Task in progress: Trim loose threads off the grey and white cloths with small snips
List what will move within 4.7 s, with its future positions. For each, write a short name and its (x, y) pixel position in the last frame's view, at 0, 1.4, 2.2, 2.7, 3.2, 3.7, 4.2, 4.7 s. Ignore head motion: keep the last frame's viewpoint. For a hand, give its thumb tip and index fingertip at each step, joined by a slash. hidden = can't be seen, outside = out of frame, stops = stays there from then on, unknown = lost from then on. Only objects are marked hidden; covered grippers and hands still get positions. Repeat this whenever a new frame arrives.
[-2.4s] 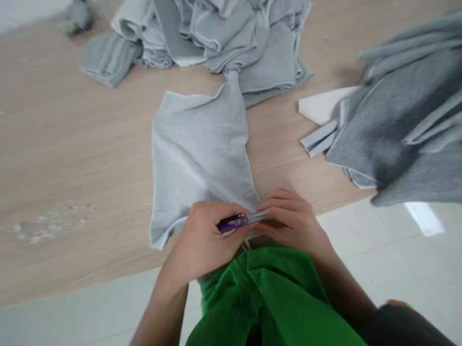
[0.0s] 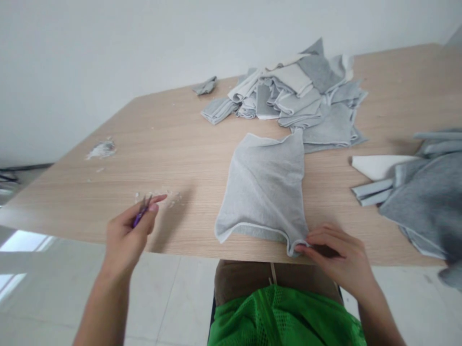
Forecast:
purple thread snips: hidden (198, 244) (214, 241) (203, 237) (183, 240) (198, 248) (200, 254) (204, 256)
right hand: (302, 248)/(304, 248) (343, 243)/(336, 233) (341, 233)/(337, 224) (352, 227)/(354, 217) unknown

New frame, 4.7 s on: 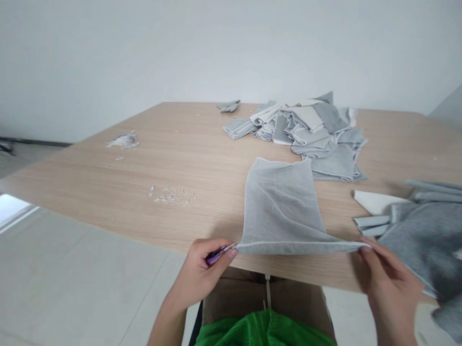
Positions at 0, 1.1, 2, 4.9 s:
purple thread snips: (219, 255) hidden (247, 178) hidden
light grey cloth: (282, 210) (281, 202) (281, 180) hidden

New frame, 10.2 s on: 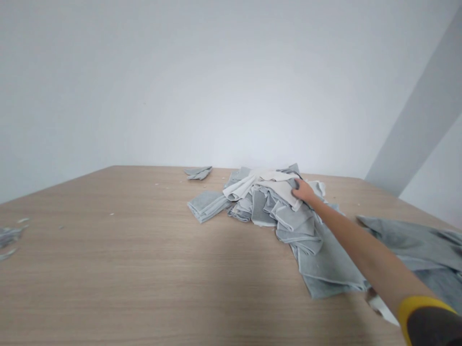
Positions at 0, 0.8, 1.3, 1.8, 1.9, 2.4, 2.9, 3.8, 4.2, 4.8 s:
off-white cloth: (278, 176) (276, 168) (329, 171) hidden hidden hidden hidden outside outside outside
right hand: (295, 190)/(295, 179) (296, 159)/(293, 159) (351, 95)/(338, 112) unknown

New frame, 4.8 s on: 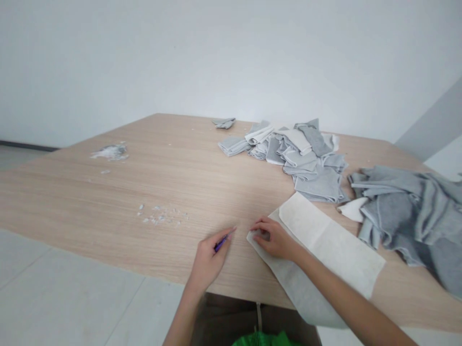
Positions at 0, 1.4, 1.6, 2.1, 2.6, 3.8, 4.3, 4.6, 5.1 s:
purple thread snips: (222, 242) (235, 254) (284, 275) (264, 231) (258, 221) stops
off-white cloth: (318, 255) (311, 254) (309, 250) (295, 236) (293, 233) stops
left hand: (231, 238)/(235, 230) (248, 252)/(252, 240) (288, 282)/(291, 261) (269, 233)/(268, 223) (264, 225)/(264, 215) (258, 222)/(260, 213) stops
right hand: (256, 240)/(250, 234) (362, 302)/(354, 283) (346, 293)/(337, 266) (326, 267)/(310, 247) (327, 274)/(314, 251) (335, 273)/(326, 259) (349, 271)/(342, 259) (342, 269)/(335, 259) (335, 271)/(329, 260)

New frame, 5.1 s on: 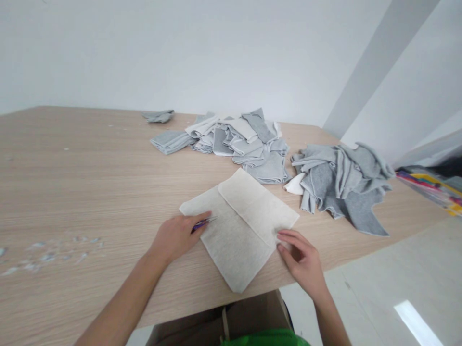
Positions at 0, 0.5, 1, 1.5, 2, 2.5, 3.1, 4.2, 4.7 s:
purple thread snips: (202, 223) (203, 223) (204, 224) (203, 223) (202, 209) (228, 198) (187, 202) (153, 229) (227, 309)
off-white cloth: (240, 225) (240, 225) (241, 225) (242, 226) (244, 229) (245, 229) (238, 232) (234, 238) (230, 236)
left hand: (205, 224)/(209, 214) (205, 224)/(210, 214) (205, 225)/(210, 215) (204, 226)/(210, 215) (205, 211)/(209, 194) (222, 199)/(229, 195) (184, 204)/(198, 199) (167, 229)/(178, 211) (220, 317)/(233, 273)
right hand: (282, 247)/(276, 239) (276, 249)/(270, 245) (278, 246)/(273, 246) (279, 246)/(274, 244) (272, 250)/(267, 249) (281, 244)/(276, 242) (255, 284)/(246, 282) (271, 283)/(261, 268) (290, 242)/(269, 241)

